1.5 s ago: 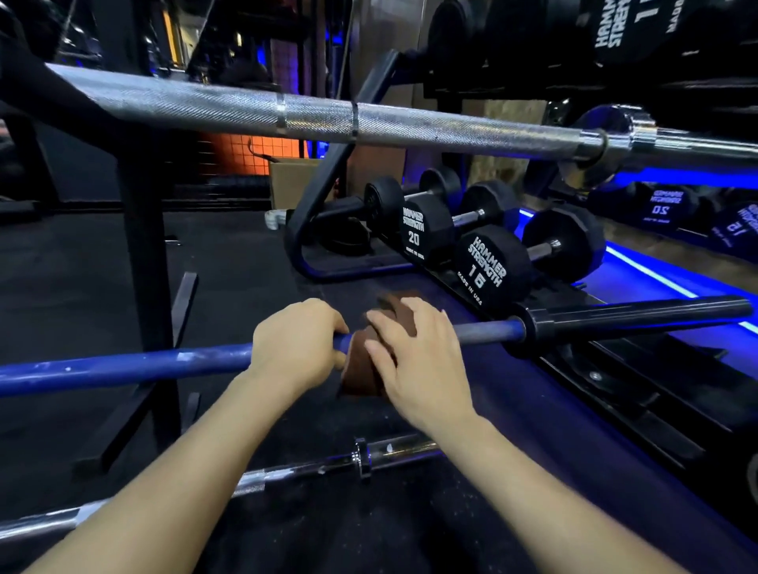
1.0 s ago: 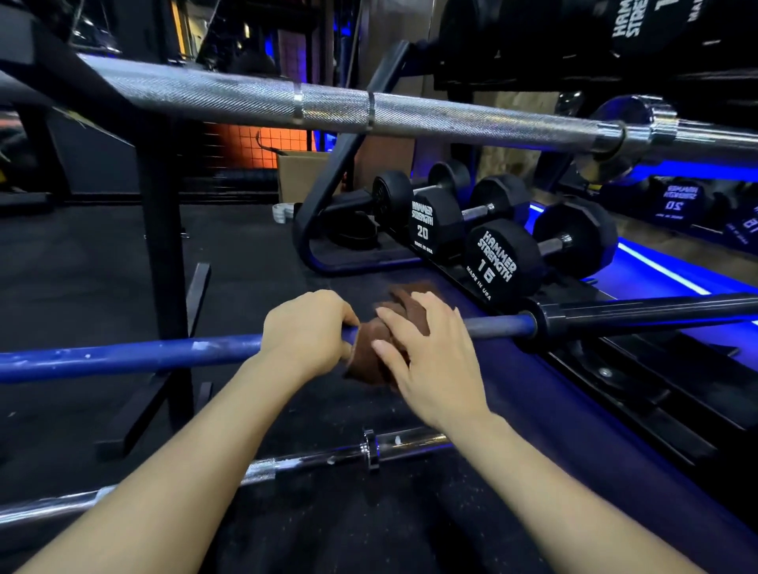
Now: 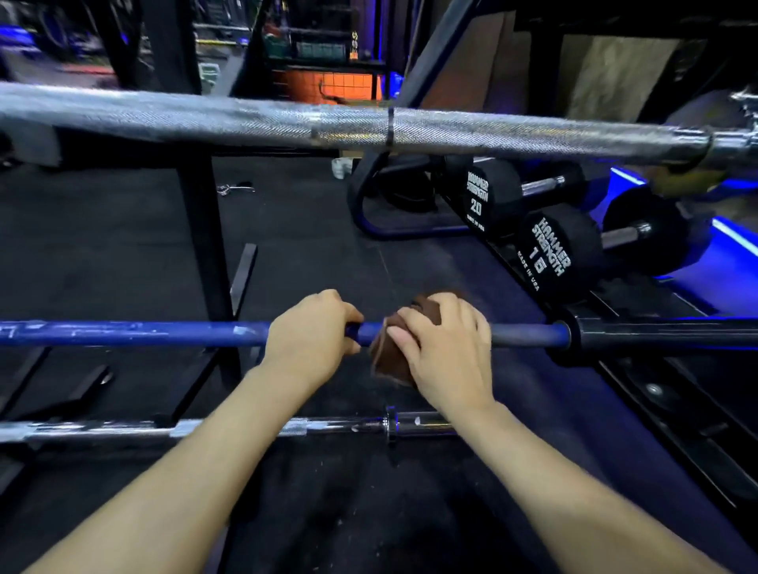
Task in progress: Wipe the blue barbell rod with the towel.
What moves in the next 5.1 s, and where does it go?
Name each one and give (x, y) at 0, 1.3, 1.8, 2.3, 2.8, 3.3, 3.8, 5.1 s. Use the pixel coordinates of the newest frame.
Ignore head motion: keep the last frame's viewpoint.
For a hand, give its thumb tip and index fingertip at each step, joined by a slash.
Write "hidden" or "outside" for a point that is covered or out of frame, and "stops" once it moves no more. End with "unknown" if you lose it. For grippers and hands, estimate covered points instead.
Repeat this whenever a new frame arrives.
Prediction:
brown towel: (405, 338) (369, 340) (307, 343) (289, 340) (297, 339) (296, 331) (309, 341) (280, 339)
left hand: (357, 337)/(364, 316) (291, 358)/(292, 313) (254, 347)/(272, 312) (241, 333)/(264, 314) (240, 334)/(260, 311) (241, 334)/(261, 313) (240, 336)/(257, 316) (133, 332)/(152, 308)
right hand: (401, 323)/(408, 320) (365, 345)/(365, 312) (298, 332)/(297, 306) (289, 347)/(296, 318) (295, 350)/(297, 313) (300, 352)/(289, 308) (312, 353)/(304, 297) (276, 322)/(305, 284)

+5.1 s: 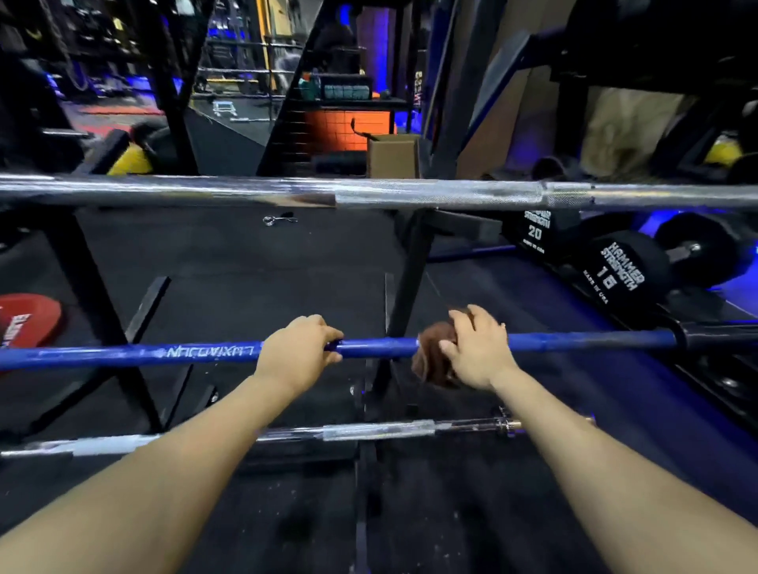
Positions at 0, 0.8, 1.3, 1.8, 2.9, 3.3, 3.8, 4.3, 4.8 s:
brown towel: (441, 350) (437, 338) (455, 344) (469, 342) (420, 350) (433, 360) (456, 361) (362, 326) (356, 336)
left hand: (343, 347)/(346, 329) (339, 348)/(335, 332) (340, 346)/(341, 332) (340, 346)/(337, 330) (321, 350)/(323, 335) (320, 346)/(314, 340) (319, 347)/(313, 341) (319, 346)/(320, 336) (282, 349)/(280, 339)
right hand: (441, 337)/(453, 306) (406, 337)/(440, 318) (436, 327)/(455, 318) (438, 331)/(440, 333) (443, 347)/(435, 317) (450, 343)/(439, 325) (470, 344)/(459, 325) (375, 315)/(350, 303) (310, 361)/(296, 323)

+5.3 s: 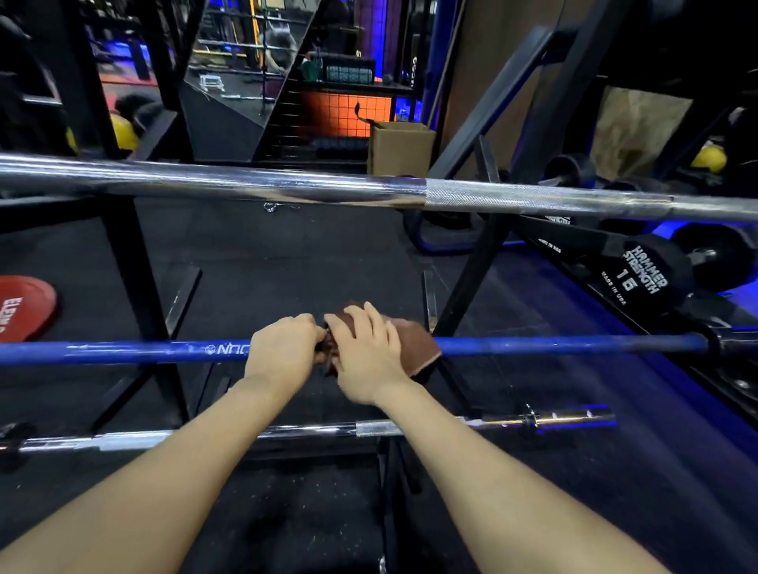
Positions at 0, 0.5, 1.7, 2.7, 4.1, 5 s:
brown towel: (385, 343) (366, 346) (349, 345) (319, 346) (320, 344) (261, 348)
left hand: (327, 344)/(322, 338) (284, 353)/(285, 336) (284, 350)/(284, 334) (255, 349)/(245, 338) (209, 344)/(206, 336) (201, 350)/(208, 346)
right hand: (337, 357)/(325, 310) (315, 358)/(332, 333) (325, 365)/(313, 328) (270, 352)/(272, 324) (317, 368)/(284, 327) (234, 352)/(222, 312)

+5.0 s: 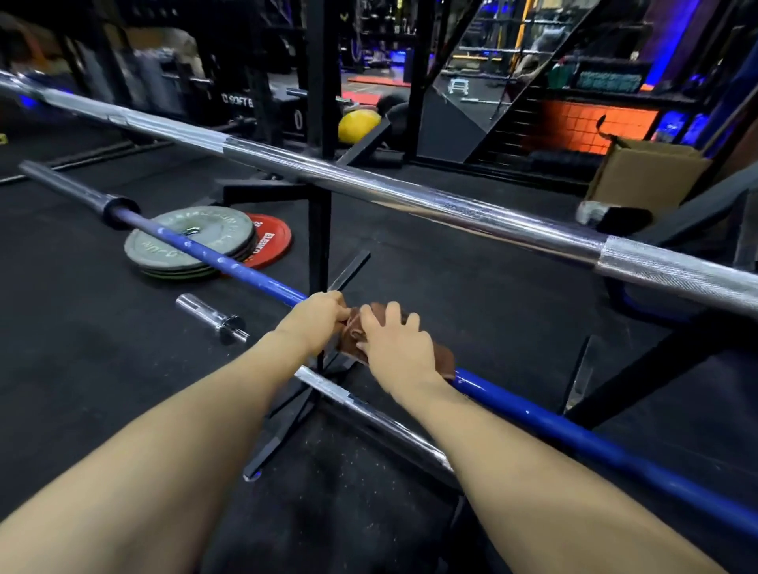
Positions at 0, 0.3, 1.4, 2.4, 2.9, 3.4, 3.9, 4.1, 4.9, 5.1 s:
brown towel: (385, 341) (386, 339) (346, 323) (290, 292) (255, 280) (243, 274) (242, 280) (257, 284) (239, 271) (270, 286)
left hand: (342, 321)/(349, 320) (347, 320)/(345, 317) (266, 282)/(273, 279) (241, 270)/(246, 264) (234, 265)/(244, 262) (220, 258)/(228, 253) stops
right hand: (363, 335)/(368, 298) (360, 335)/(371, 298) (339, 327)/(334, 304) (256, 266)/(273, 241) (238, 277)/(261, 250) (229, 267)/(256, 249) (237, 261)/(259, 248) (261, 268)/(276, 255) (238, 248)/(257, 250) (279, 263)/(296, 270)

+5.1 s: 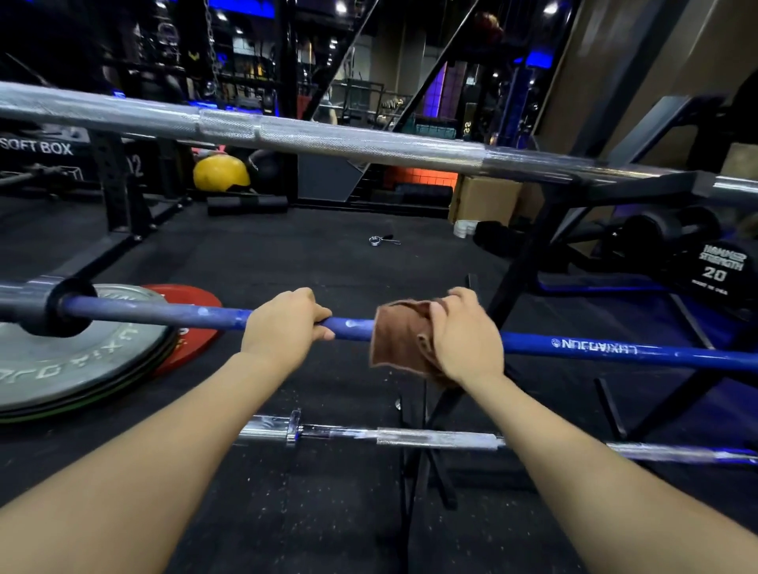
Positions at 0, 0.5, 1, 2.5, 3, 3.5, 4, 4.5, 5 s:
brown towel: (410, 340) (349, 337) (333, 341) (359, 329) (353, 329) (310, 321) (303, 319) (331, 329) (245, 323)
left hand: (332, 322)/(324, 318) (310, 326)/(306, 315) (296, 315)/(292, 313) (294, 318)/(282, 315) (294, 317)/(282, 315) (281, 307)/(272, 311) (282, 319)/(273, 319) (274, 324)/(276, 301) (216, 319)/(215, 309)
right hand: (432, 306)/(437, 310) (365, 323)/(362, 302) (312, 294)/(324, 311) (365, 314)/(368, 305) (361, 316)/(364, 304) (295, 332)/(293, 289) (299, 341)/(299, 311) (331, 334)/(340, 317) (236, 318)/(247, 299)

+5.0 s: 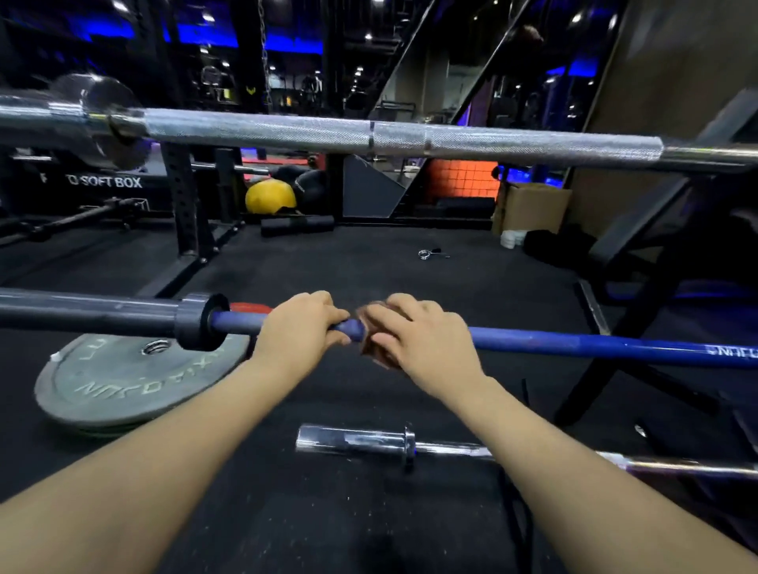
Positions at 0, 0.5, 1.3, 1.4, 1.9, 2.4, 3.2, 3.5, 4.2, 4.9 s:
brown towel: (381, 334) (379, 329) (377, 328) (370, 330) (294, 327) (302, 320) (362, 330) (289, 327) (384, 331) (295, 342)
left hand: (351, 330)/(344, 321) (349, 323)/(345, 318) (335, 322)/(336, 323) (331, 326)/(334, 324) (275, 318)/(267, 320) (274, 313)/(275, 317) (286, 320)/(283, 313) (269, 311)/(273, 315) (278, 312)/(276, 311) (302, 303)/(311, 326)
right hand: (378, 329)/(377, 310) (381, 329)/(378, 315) (346, 332)/(351, 313) (348, 331)/(350, 308) (282, 322)/(308, 305) (296, 322)/(315, 311) (390, 322)/(397, 316) (307, 325)/(312, 306) (407, 327)/(405, 308) (321, 333)/(311, 303)

